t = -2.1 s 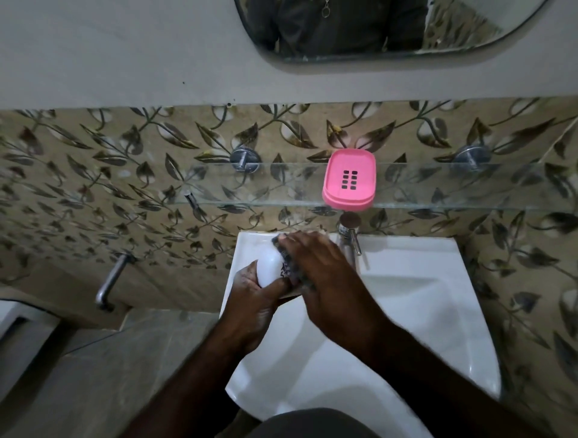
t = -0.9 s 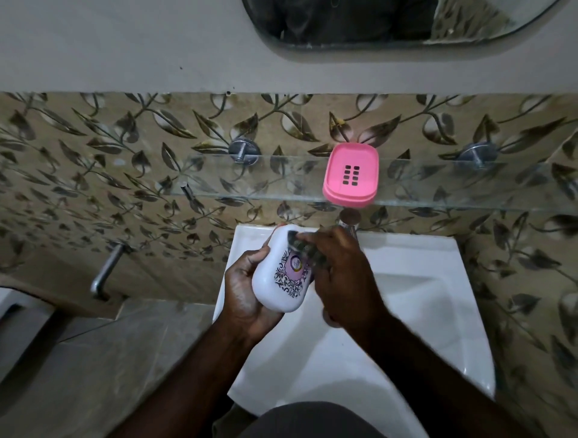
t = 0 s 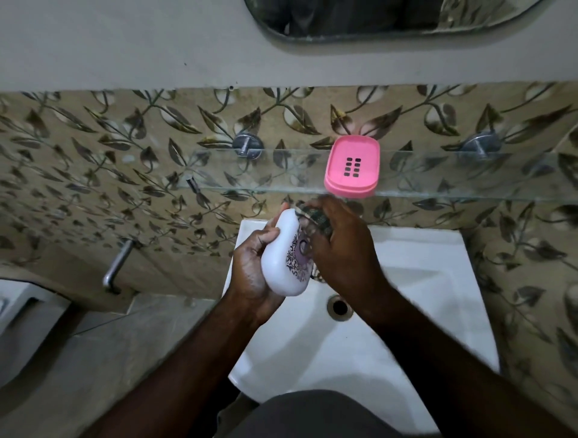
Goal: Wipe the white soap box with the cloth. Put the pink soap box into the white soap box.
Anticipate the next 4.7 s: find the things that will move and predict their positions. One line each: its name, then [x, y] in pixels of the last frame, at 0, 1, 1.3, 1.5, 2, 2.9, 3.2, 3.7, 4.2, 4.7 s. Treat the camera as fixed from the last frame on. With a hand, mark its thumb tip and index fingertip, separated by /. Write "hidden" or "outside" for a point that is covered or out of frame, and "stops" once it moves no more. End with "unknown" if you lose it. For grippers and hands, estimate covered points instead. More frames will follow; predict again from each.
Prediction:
white soap box lid with floral print: [287, 253] [284, 252] [286, 265] [281, 267] [298, 265] [272, 256] [285, 214] [263, 169] [262, 159] [312, 149]
pink slotted soap box base: [352, 166] [352, 166] [352, 166] [352, 166] [352, 166] [352, 166] [352, 166] [352, 166] [355, 159] [406, 169]
checkered cloth: [314, 221] [292, 286] [321, 230] [304, 310] [317, 327] [315, 295] [371, 274] [323, 209] [343, 174] [343, 174]
left hand: [281, 235]/[297, 207] [272, 235]/[294, 211] [275, 245]/[296, 218] [271, 249]/[282, 218] [330, 273]/[290, 207] [245, 224]/[283, 230] [241, 186]/[298, 188] [229, 146]/[263, 137] [249, 139]/[263, 133] [299, 120]/[318, 127]
right hand: [309, 227]/[303, 211] [295, 290]/[278, 270] [319, 235]/[315, 218] [289, 293]/[292, 284] [322, 256]/[304, 266] [313, 263]/[315, 253] [376, 252]/[374, 247] [330, 176]/[331, 164] [340, 179]/[339, 156] [387, 206]/[387, 184]

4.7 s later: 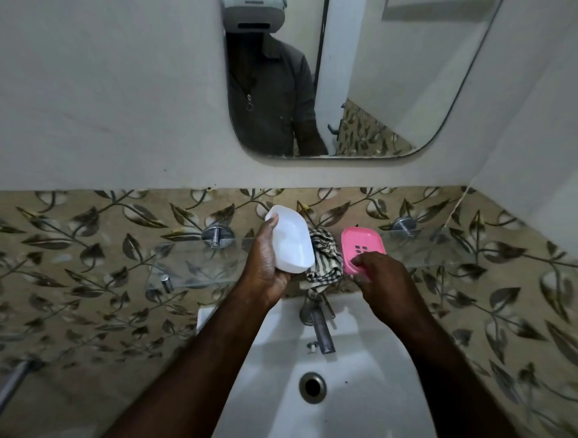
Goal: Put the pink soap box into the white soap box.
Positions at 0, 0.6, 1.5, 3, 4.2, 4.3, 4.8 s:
white soap box lid with floral print: [290, 239] [306, 243] [282, 373] [255, 332] [258, 258] [256, 253] [256, 245]
pink slotted soap box base: [363, 248] [327, 399] [315, 422] [274, 329] [269, 292] [268, 291] [262, 285]
left hand: [279, 217]/[291, 219] [298, 230]/[320, 230] [273, 360]/[287, 363] [264, 326]/[252, 292] [273, 285]/[246, 244] [269, 279]/[246, 248] [270, 267]/[249, 243]
right hand: [359, 282]/[354, 263] [323, 218]/[313, 218] [308, 389]/[309, 388] [267, 333]/[259, 312] [282, 270]/[275, 241] [268, 280]/[261, 247] [273, 278]/[260, 240]

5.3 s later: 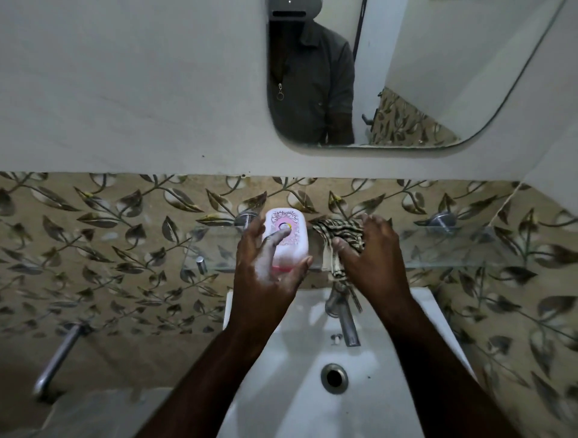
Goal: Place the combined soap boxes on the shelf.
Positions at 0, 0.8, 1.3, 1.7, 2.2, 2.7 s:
checkered cloth: [341, 244] [340, 245] [400, 325] [419, 357] [407, 312] [418, 310]
left hand: [308, 258]/[288, 231] [329, 296]/[319, 277] [386, 303]/[384, 302] [404, 336]/[409, 327] [396, 312]/[375, 299] [402, 336]/[398, 330]
right hand: [337, 240]/[361, 220] [342, 280]/[332, 249] [420, 287]/[406, 293] [433, 348]/[433, 327] [402, 308]/[417, 299] [401, 320]/[415, 324]

